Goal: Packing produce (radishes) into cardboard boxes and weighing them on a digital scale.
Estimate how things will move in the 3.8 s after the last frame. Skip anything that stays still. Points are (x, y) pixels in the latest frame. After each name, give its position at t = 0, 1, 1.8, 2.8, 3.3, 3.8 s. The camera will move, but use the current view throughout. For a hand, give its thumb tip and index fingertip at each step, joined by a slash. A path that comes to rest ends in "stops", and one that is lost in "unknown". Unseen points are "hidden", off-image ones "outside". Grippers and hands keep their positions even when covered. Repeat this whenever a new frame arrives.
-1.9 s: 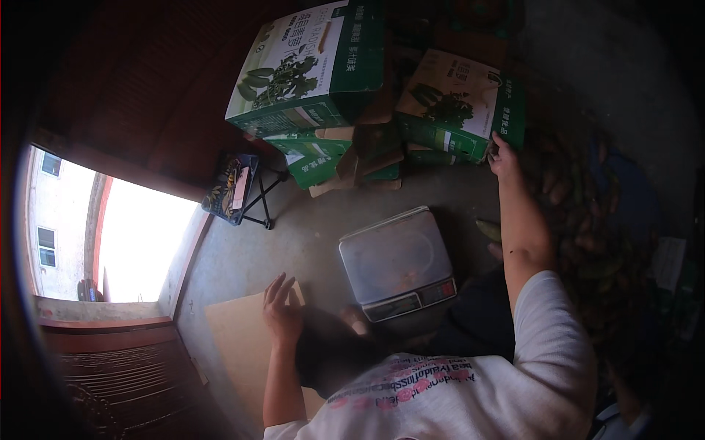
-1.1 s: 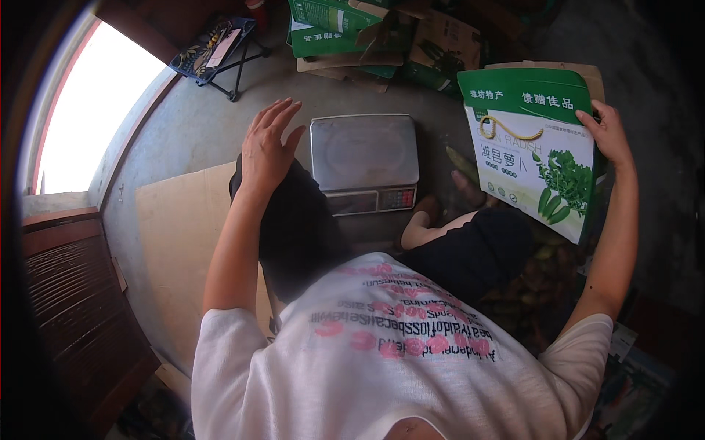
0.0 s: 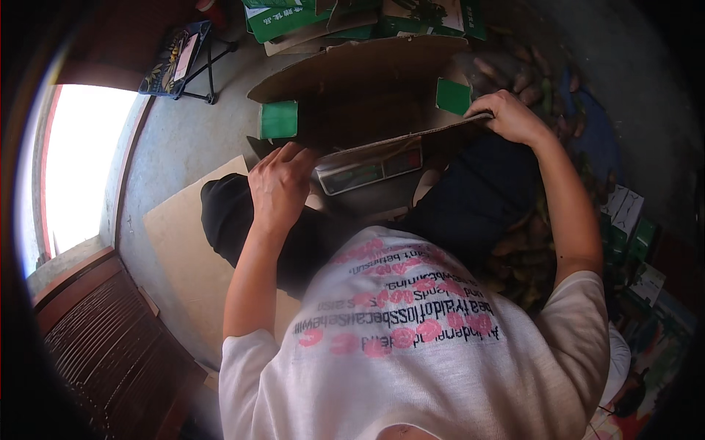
green and white radish carton with open flaps: (366, 104) (363, 106) (363, 106) (363, 106) (362, 103) (366, 119)
left hand: (314, 161)/(312, 156) (215, 146)/(214, 137) (214, 146)/(214, 137) (228, 121)/(222, 103) (288, 78)/(287, 60) (284, 86)/(285, 80)
right hand: (488, 120)/(471, 112) (480, 218)/(491, 209) (477, 237)/(496, 217) (507, 224)/(528, 208) (578, 126)/(599, 82) (343, 128)/(349, 96)

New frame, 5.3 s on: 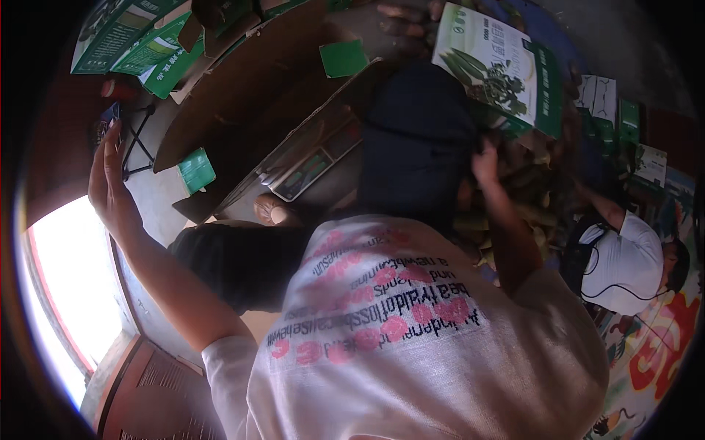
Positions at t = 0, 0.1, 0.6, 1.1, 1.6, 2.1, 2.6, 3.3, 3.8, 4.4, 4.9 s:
green and white radish carton with open flaps: (270, 115) (270, 115) (270, 115) (270, 115) (270, 115) (270, 115) (270, 115) (270, 115) (265, 121) (280, 127) (291, 139)
green and white radish carton: (496, 70) (496, 70) (468, 43) (491, 36) outside outside stops
right hand: (471, 139)/(476, 127) (454, 171)/(458, 161) (511, 85)/(503, 86) (545, 2)/(548, 1) outside (455, 71)/(455, 65) (477, 172)/(481, 169) (465, 177)/(469, 171) (536, 34)/(544, 2) (303, 116)/(288, 118) (300, 126)/(290, 127)

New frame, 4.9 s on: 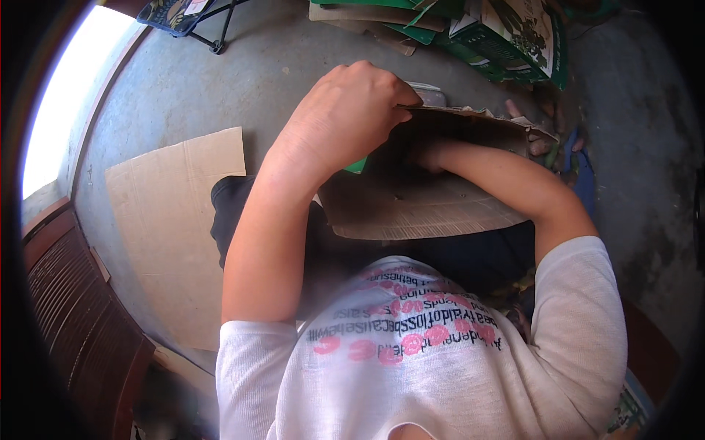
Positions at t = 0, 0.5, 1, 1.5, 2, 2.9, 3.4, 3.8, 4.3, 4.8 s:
green and white radish carton with open flaps: (424, 174) (419, 154) (417, 135) (417, 135) (417, 135) (420, 136) (419, 150) (421, 151) (422, 136) (422, 136)
left hand: (401, 111)/(407, 102) (411, 94)/(403, 80) (275, 60)/(277, 56) (225, 122)/(222, 111) (241, 127)/(239, 121) (373, 99)/(369, 80) (374, 106)/(371, 91) (368, 117)/(365, 102) (304, 75)/(311, 53) (225, 124)/(225, 111)
right hand: (419, 157)/(405, 147) (614, 221)/(634, 205) (446, 256)/(449, 249) (456, 267)/(471, 269) (454, 274)/(472, 270) (618, 238)/(644, 212) (441, 143)/(423, 110) (602, 195)/(612, 169) (482, 257)/(491, 251) (427, 265)/(440, 267)

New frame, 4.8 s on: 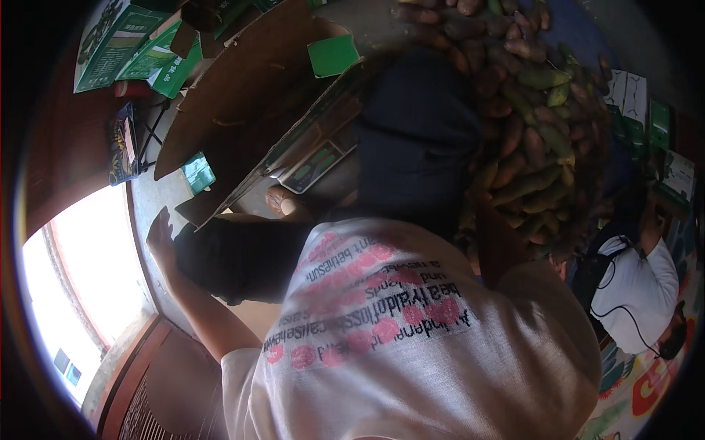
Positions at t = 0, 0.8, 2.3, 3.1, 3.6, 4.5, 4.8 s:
green and white radish carton with open flaps: (259, 110) (259, 110) (255, 124) (252, 118) stops
left hand: (161, 215)/(163, 207) (146, 180)/(147, 166) (167, 163)/(165, 156) (384, 411)/(415, 420) (509, 269)/(512, 226) (324, 361)/(278, 352) (128, 156)/(118, 140)
right hand: (461, 193)/(479, 187) (503, 133)/(520, 136) outside (446, 204)/(447, 195) (446, 188)/(462, 185) (481, 167)/(501, 153) (527, 75)/(566, 58)

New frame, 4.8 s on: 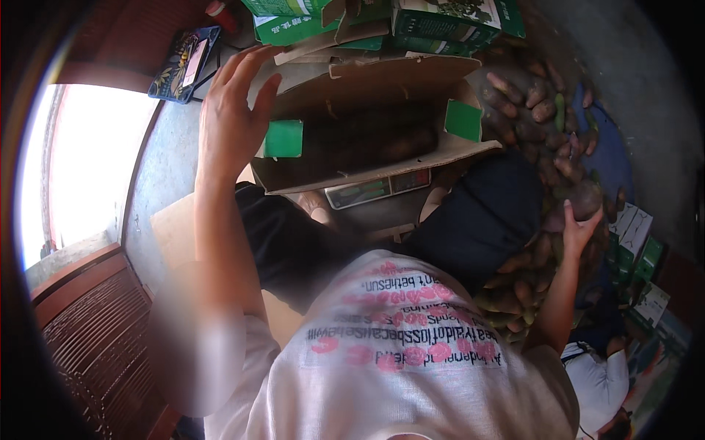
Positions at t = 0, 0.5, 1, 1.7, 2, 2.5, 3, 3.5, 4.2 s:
green and white radish carton with open flaps: (372, 126) (358, 132) (357, 133) (370, 132) (389, 128) (389, 128) (389, 128) (389, 128) (364, 127)
plump purple-brown radish: (582, 201) (354, 107) (340, 143) hidden hidden hidden hidden hidden hidden
left hand: (274, 74)/(277, 48) (277, 105)/(275, 99) (279, 104)/(273, 102) (281, 109)/(276, 99) (241, 108)/(243, 97) (191, 172)/(194, 160) (195, 184)/(198, 169) (209, 160)/(209, 150) (281, 108)/(278, 98)
right hand: (570, 199)/(600, 197) (384, 134)/(332, 75) (366, 162)/(334, 136) (579, 158)/(583, 144) (483, 252)/(484, 243) (469, 241)/(482, 237) (478, 226)/(497, 223) (475, 240)/(491, 222) (533, 150)/(546, 87)

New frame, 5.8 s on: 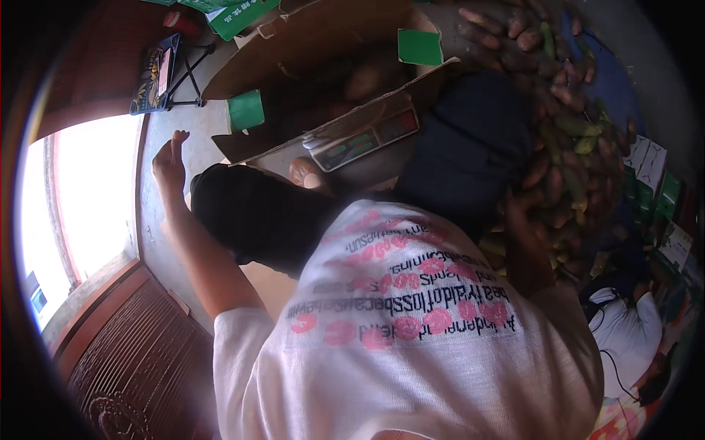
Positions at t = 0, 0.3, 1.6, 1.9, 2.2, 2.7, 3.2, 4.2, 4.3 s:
green and white radish carton with open flaps: (331, 79) (331, 79) (333, 72) (335, 72) (293, 72) (178, 194) (247, 316) (277, 325) (270, 321)
reddish-brown radish with a tan patch: (369, 80) (369, 80) (369, 80) (363, 76) (331, 70) (187, 163) hidden hidden hidden
left hand: (181, 132)/(186, 129) (203, 136)/(208, 135) (252, 68)/(246, 50) (241, 63)/(236, 63) (197, 82)/(192, 83) (140, 250)/(137, 251) (204, 338)/(205, 340) (306, 297)/(295, 275) (303, 297)/(295, 277)
right hand: (523, 193)/(520, 190) (508, 169)/(506, 168) (427, 96)/(408, 64) (409, 71)/(408, 72) (327, 52)/(327, 58) (172, 191)/(174, 194) (262, 324)/(263, 323) (513, 0)/outside (540, 33)/(535, 9)

